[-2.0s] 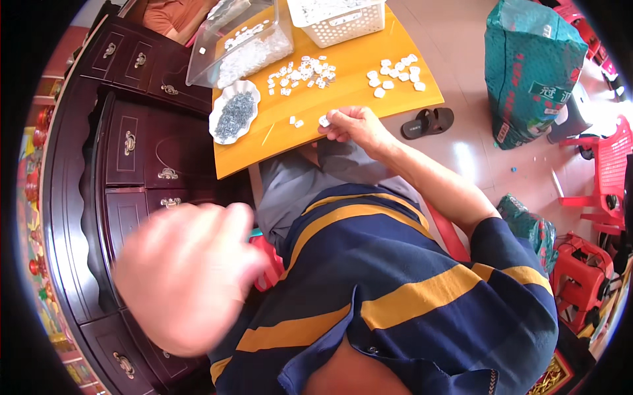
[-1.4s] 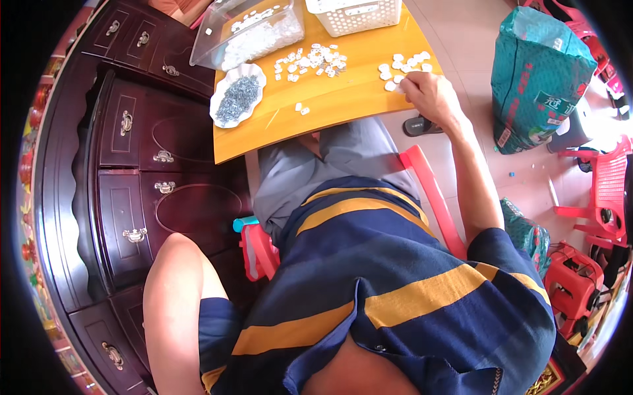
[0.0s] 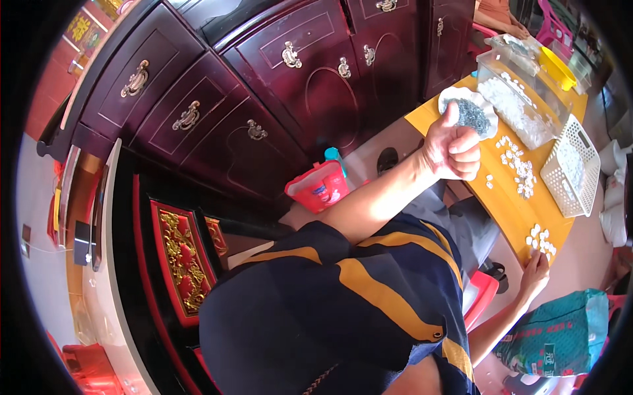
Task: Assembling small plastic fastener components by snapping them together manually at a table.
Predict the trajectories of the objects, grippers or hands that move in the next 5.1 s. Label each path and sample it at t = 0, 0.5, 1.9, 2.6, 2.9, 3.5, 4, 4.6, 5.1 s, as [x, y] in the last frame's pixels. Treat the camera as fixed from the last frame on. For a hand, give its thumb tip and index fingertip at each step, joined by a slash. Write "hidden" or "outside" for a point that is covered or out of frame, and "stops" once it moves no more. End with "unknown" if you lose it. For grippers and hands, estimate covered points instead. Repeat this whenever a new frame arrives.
left hand: [445, 98]/[448, 148] [442, 102]/[499, 132] unknown
right hand: [539, 250]/[534, 255] [543, 248]/[539, 253] outside outside outside outside [513, 311]/[486, 326] [457, 238]/[459, 235] [459, 238]/[459, 235]

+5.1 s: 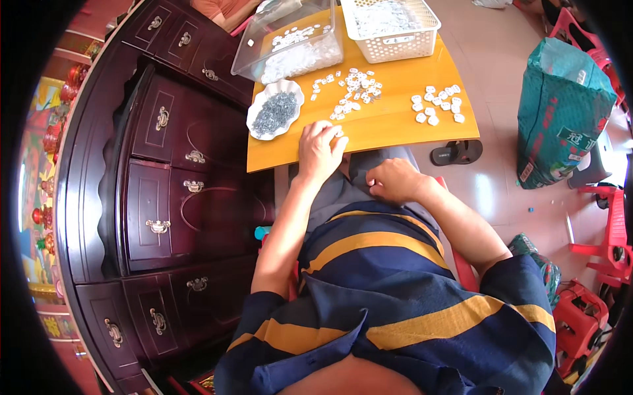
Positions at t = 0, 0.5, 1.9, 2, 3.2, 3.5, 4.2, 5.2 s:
left hand: [343, 138]/[339, 129] [340, 138]/[338, 137] [384, 109]/[380, 107] [383, 109]/[379, 107] [363, 131]/[358, 117] [364, 132]/[359, 117] [364, 132]/[361, 115] [356, 144]/[340, 106]
right hand: [375, 189]/[375, 186] [374, 181]/[374, 179] [405, 111]/[406, 112] [404, 111]/[405, 112] [377, 130]/[377, 127] [375, 131]/[375, 129] [373, 136]/[374, 134] [386, 121]/[388, 120]

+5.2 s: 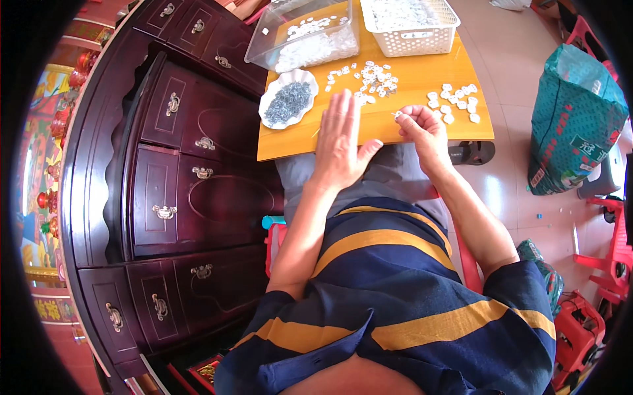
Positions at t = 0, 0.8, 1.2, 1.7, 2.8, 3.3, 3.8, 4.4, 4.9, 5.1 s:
small white plastic fastener insert: [398, 116] [399, 113] [403, 111] [401, 111] [383, 129] [384, 127] [386, 127] [379, 134] stops
white plastic fastener housing: hidden hidden hidden [359, 102] [367, 125] [362, 133] [365, 136] stops
left hand: [370, 138]/[355, 98] [374, 165]/[363, 123] [356, 119]/[353, 103] [362, 100]/[359, 98] [368, 129]/[366, 119] [363, 135]/[364, 126] [362, 135]/[365, 133] [368, 137]/[366, 126] stops
right hand: [401, 116]/[402, 115] [402, 113]/[404, 112] [406, 112]/[406, 111] [405, 111]/[406, 109] [386, 129]/[386, 128] [387, 128]/[387, 127] [388, 128]/[389, 128] [382, 133]/[382, 132] stops

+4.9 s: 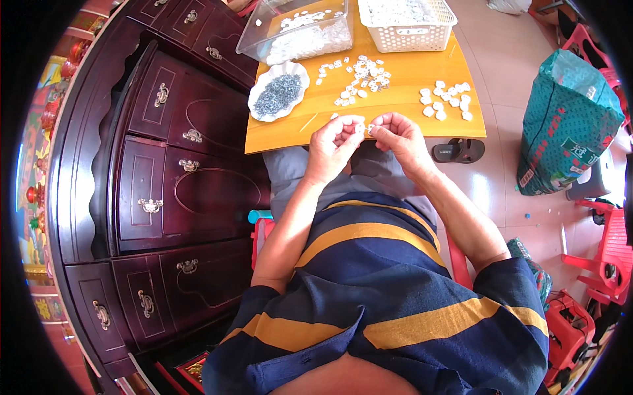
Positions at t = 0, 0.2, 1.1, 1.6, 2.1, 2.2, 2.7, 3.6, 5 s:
small white plastic fastener insert: [370, 128] [369, 130] [366, 134] [361, 138] [362, 138] [362, 139] [361, 136] [360, 136] hidden
left hand: [359, 133]/[359, 122] [359, 135]/[360, 123] [364, 142]/[365, 127] [369, 145]/[366, 125] [371, 148]/[366, 127] [371, 148]/[366, 127] [370, 146]/[365, 128] [366, 141]/[366, 130] [384, 113]/[377, 94]
right hand: [373, 129]/[373, 127] [373, 130]/[373, 128] [367, 135]/[365, 137] [370, 131]/[364, 138] [369, 131]/[360, 142] [369, 131]/[360, 142] [368, 130]/[363, 140] [365, 133]/[362, 142] [440, 91]/[443, 89]

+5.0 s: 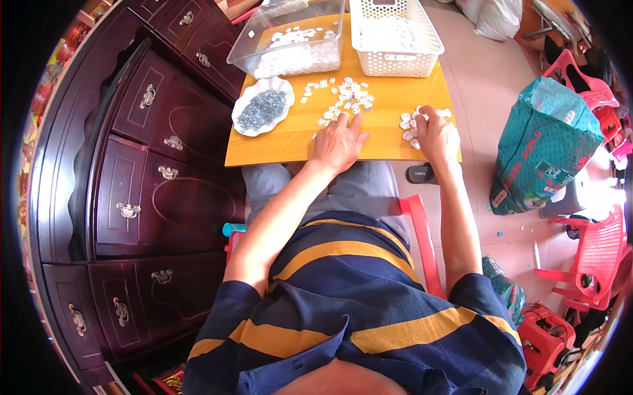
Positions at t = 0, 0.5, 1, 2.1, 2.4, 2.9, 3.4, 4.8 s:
left hand: [364, 135]/[359, 116] [360, 148]/[355, 129] [359, 149]/[355, 127] [352, 165]/[349, 164] [332, 165]/[331, 164] [315, 153]/[316, 151] [317, 146]/[321, 144] [326, 153]/[325, 153]
right hand: [420, 116]/[423, 114] [385, 119]/[388, 116] [359, 116]/[364, 114] [344, 117]/[348, 115] [337, 120]/[339, 120] [337, 131]/[341, 130] [339, 147]/[340, 143] [335, 153]/[333, 153]

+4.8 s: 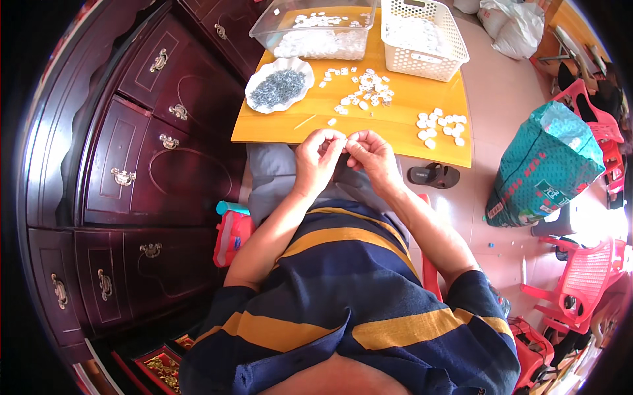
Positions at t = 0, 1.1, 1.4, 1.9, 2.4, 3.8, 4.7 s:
small white plastic fastener insert: [346, 141] [346, 140] [344, 141] [346, 142] [378, 120] [375, 120] [359, 131]
white plastic fastener housing: [332, 121] [332, 121] [332, 121] [332, 121] [344, 118] [347, 130] [344, 133]
left hand: [341, 140]/[340, 139] [337, 139]/[339, 138] [336, 140]/[338, 140] [338, 142]/[338, 142] [351, 123]/[352, 108] [348, 133]/[345, 130] [342, 128]/[345, 125]
right hand: [349, 142]/[347, 141] [351, 140]/[348, 143] [348, 142]/[347, 141] [347, 142]/[347, 141] [381, 122]/[381, 121] [379, 121]/[380, 119] [360, 133]/[360, 130]

